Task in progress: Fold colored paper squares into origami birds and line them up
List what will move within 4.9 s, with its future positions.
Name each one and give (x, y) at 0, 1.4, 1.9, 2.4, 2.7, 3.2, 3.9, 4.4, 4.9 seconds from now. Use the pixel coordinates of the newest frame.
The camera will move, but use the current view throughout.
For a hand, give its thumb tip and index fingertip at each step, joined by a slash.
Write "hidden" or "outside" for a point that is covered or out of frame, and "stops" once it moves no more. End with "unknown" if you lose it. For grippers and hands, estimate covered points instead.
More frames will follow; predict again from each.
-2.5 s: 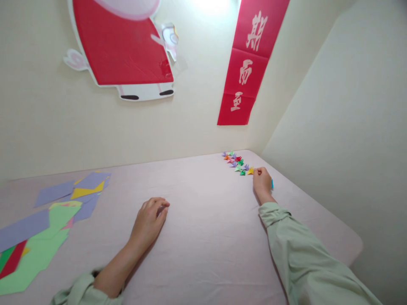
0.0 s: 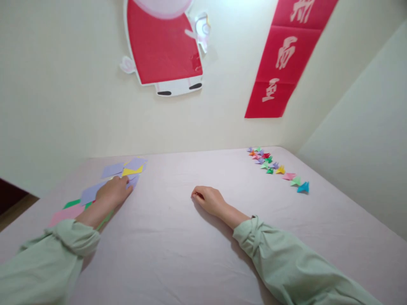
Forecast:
small lavender paper square: (132, 181) (198, 190) (193, 188) (194, 190) (196, 188) (194, 192) stops
left hand: (132, 185)/(129, 184) (189, 198)/(192, 197) (183, 193)/(185, 193) (183, 189)/(183, 190) (182, 194)/(187, 185) (185, 196)/(189, 195) (186, 195)/(186, 200) (187, 191)/(183, 195) (187, 192)/(182, 195)
right hand: (196, 196)/(193, 199) (204, 189)/(199, 181) (204, 183)/(201, 189) (200, 186)/(202, 190) (201, 186)/(199, 178) (209, 191)/(199, 188) (201, 194)/(203, 198) (201, 192)/(204, 196) (201, 191)/(203, 195)

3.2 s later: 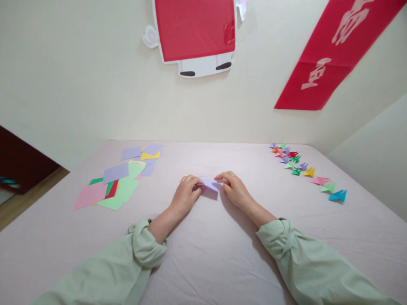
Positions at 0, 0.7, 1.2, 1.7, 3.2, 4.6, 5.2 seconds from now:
left hand: (201, 188)/(205, 187) (202, 187)/(201, 192) (203, 183)/(198, 186) (202, 183)/(197, 186) (209, 187)/(206, 180) (205, 182)/(208, 178) (204, 180)/(212, 177)
right hand: (226, 185)/(216, 181) (217, 188)/(220, 192) (218, 186)/(220, 189) (217, 184)/(219, 188) (218, 183)/(220, 184) (214, 183)/(212, 176) (215, 180)/(211, 181)

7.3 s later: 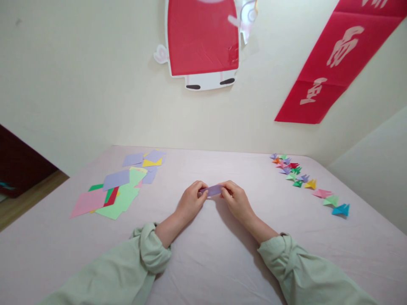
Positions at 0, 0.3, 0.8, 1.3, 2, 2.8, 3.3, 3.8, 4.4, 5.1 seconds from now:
small lavender paper square: (214, 191) (214, 192) (214, 190) (215, 192) (214, 206) (208, 194) (207, 198) (209, 188) (213, 190) (213, 190)
left hand: (207, 191)/(209, 193) (210, 190)/(213, 195) (212, 189)/(213, 194) (214, 190)/(215, 197) (215, 193)/(212, 195) (202, 183)/(199, 185) (207, 184)/(202, 186) (209, 188)/(207, 187) (211, 189)/(216, 189) (212, 190)/(215, 196)
right hand: (222, 189)/(216, 190) (219, 191)/(214, 187) (218, 188)/(221, 193) (222, 184)/(222, 192) (214, 195)/(217, 200) (220, 197)/(219, 199) (215, 197)/(204, 191) (215, 191)/(210, 195) (217, 188)/(218, 197) (217, 189)/(218, 197)

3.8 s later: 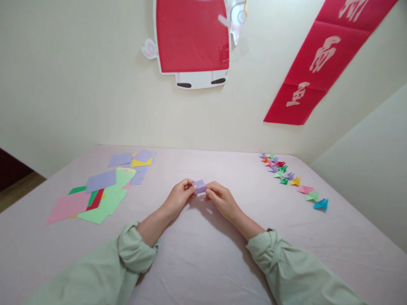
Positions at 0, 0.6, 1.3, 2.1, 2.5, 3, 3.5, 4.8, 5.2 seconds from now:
left hand: (200, 187)/(198, 187) (202, 189)/(207, 189) (203, 189)/(206, 196) (203, 189)/(204, 197) (203, 190)/(205, 196) (202, 191)/(204, 193) (201, 190)/(203, 193) stops
right hand: (206, 190)/(201, 195) (208, 187)/(209, 196) (208, 188)/(209, 196) (208, 187)/(209, 190) (209, 187)/(211, 190) (209, 192)/(207, 195) (208, 189)/(208, 192) stops

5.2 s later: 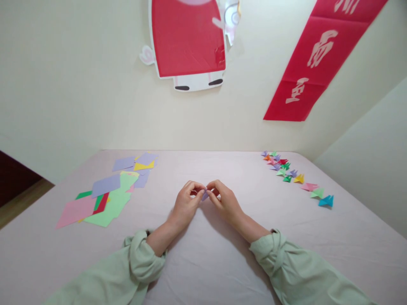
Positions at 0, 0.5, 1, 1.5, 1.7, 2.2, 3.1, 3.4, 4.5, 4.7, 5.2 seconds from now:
left hand: (203, 190)/(205, 190) (200, 189)/(202, 189) (200, 190)/(204, 190) (204, 192)/(205, 192) (204, 192)/(206, 193) (200, 188)/(201, 191) (205, 193)/(206, 193) (205, 194)/(205, 196) (201, 192)/(201, 193) (198, 188)/(197, 190) (198, 188)/(200, 186)

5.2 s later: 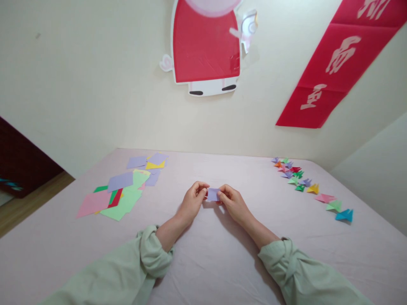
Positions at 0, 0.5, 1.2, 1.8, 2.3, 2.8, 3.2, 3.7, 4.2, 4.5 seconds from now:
left hand: (207, 190)/(209, 188) (210, 195)/(213, 187) (209, 197)/(214, 187) (208, 198)/(214, 187) (207, 200)/(215, 192) (206, 188)/(204, 198) (208, 188)/(206, 199) (209, 189)/(208, 199) (211, 192)/(211, 199) (214, 196)/(211, 202)
right hand: (218, 192)/(219, 197) (219, 191)/(220, 196) (219, 191)/(220, 196) (219, 191)/(220, 196) (218, 192)/(220, 198) (220, 195)/(216, 186) (219, 200)/(212, 196) (222, 190)/(219, 187) (218, 193)/(218, 195) (219, 193)/(221, 190)

